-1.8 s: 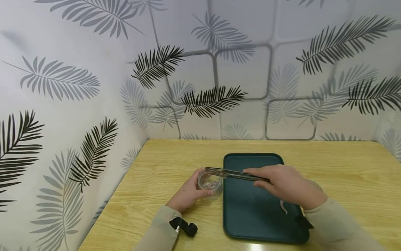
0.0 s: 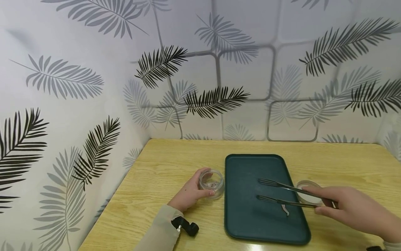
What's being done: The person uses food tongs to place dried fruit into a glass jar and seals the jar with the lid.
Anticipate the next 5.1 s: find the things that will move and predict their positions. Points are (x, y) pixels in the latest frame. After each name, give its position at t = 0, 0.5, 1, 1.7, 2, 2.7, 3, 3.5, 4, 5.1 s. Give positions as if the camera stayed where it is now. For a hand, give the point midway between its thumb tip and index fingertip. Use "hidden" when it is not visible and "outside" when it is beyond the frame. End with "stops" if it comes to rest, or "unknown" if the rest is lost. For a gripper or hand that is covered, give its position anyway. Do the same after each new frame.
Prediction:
metal food tongs: (298, 196) (317, 207) (317, 210) (313, 201) (298, 195) (257, 180) (246, 178) (258, 178) (293, 172) (343, 188)
dried fruit strip: (285, 208) (285, 208) (280, 205) (275, 191) (260, 185) (223, 174) (213, 173) hidden hidden hidden
right hand: (298, 193) (319, 202) (321, 207) (314, 201) (300, 193) (261, 179) (251, 177) (260, 177) (290, 171) (338, 186)

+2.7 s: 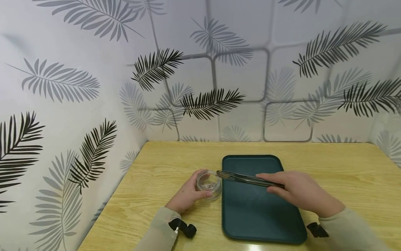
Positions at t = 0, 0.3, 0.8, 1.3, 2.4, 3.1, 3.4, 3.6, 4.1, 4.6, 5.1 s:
metal food tongs: (253, 180) (242, 178) (253, 178) (288, 172) (337, 186) (340, 187) stops
dried fruit strip: (219, 175) (210, 174) hidden hidden hidden hidden hidden hidden hidden hidden hidden
right hand: (257, 179) (248, 177) (256, 177) (285, 171) (332, 185) (303, 179) (300, 185) (300, 186) (295, 182) (289, 181) (286, 180)

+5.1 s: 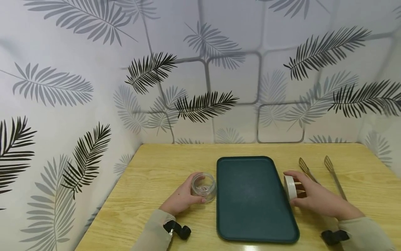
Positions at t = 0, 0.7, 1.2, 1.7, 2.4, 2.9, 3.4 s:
round white jar lid: (290, 188) (261, 180) (220, 183) (208, 185) (208, 182) (206, 181) hidden
right hand: (279, 180) (252, 174) (216, 177) (205, 180) (206, 175) (206, 175) unknown

